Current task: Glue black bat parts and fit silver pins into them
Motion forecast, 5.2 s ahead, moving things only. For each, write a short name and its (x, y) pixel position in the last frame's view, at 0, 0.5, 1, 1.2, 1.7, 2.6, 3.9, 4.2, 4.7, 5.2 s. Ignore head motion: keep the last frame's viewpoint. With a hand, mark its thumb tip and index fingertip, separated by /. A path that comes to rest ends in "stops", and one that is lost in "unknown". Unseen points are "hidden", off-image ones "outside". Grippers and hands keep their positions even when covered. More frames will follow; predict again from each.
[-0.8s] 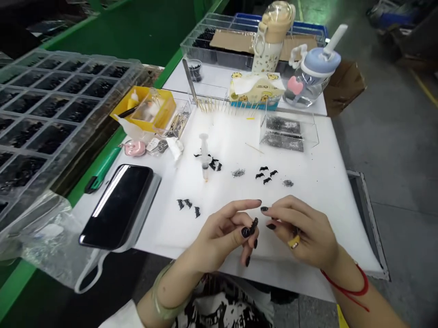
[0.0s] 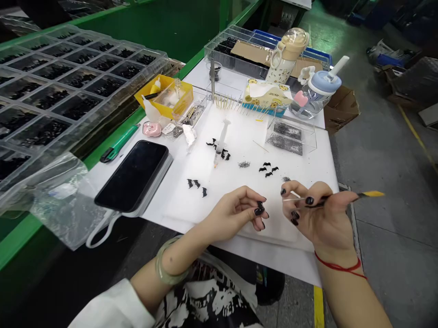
metal tweezers with yellow end: (335, 199) (307, 191) (301, 192) (299, 193) (300, 192) (304, 194) (322, 192) (329, 192) (327, 189) (321, 202)
left hand: (266, 209)/(263, 203) (267, 205)/(256, 203) (267, 203)/(254, 203) (266, 202)/(253, 203) (267, 205)/(253, 203) (268, 204)/(253, 206) (261, 202)/(257, 198) (257, 204)/(262, 196) stops
right hand: (345, 186)/(306, 204) (277, 198)/(282, 193) (274, 199)/(279, 196) (273, 199)/(278, 196) (273, 197)/(275, 196) (271, 198)/(276, 199) (283, 194)/(289, 187) (284, 193)/(298, 184) (297, 193)/(302, 185) (292, 204)/(299, 195)

